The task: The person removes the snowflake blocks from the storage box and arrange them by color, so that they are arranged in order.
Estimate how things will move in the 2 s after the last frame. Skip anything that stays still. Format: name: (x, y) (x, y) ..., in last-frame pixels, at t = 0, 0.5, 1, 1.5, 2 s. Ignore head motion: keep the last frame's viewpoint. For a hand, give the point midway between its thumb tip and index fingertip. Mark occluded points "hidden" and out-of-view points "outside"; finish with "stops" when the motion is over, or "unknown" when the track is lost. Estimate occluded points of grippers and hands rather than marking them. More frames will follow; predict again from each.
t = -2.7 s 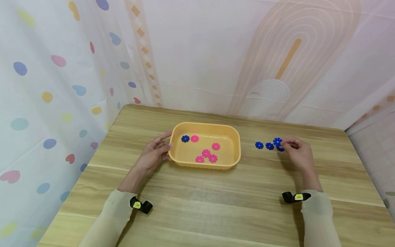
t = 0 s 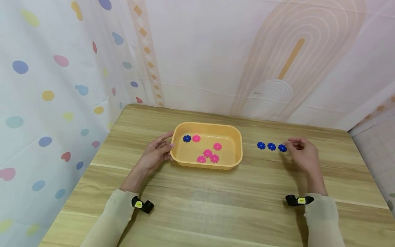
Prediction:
right hand: (275, 141) (264, 139) (248, 136) (231, 133) (211, 133)

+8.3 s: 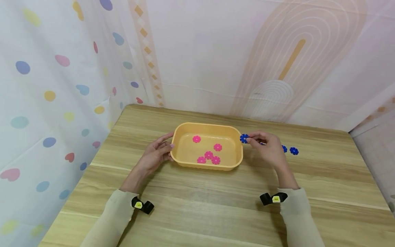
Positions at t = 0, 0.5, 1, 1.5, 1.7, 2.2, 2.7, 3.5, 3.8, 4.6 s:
blue snowflake block: (244, 139) (261, 137) (278, 137) (291, 142) (296, 144) (306, 150) (306, 152) (306, 153) hidden hidden
right hand: (237, 138) (254, 136) (271, 138) (283, 142) (287, 144) (297, 150) (300, 152) (298, 149) (292, 145) (272, 139)

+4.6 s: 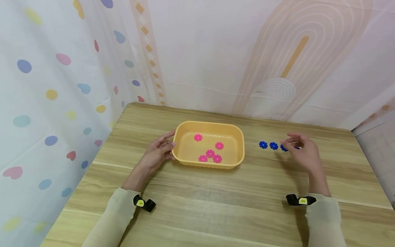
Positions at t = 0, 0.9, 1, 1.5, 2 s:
right hand: (274, 138) (245, 134) (241, 134) (222, 134) (208, 136)

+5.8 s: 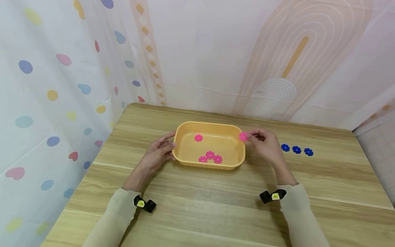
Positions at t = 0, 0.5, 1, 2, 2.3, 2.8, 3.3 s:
pink snowflake block: (244, 137) (257, 144) (264, 152) (264, 155) (264, 155) (263, 155) hidden
right hand: (237, 135) (251, 143) (258, 150) (259, 153) (258, 150) (250, 141) (233, 136)

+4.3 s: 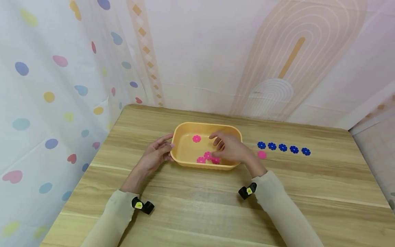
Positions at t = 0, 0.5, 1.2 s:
right hand: (201, 147) (199, 155) (200, 153)

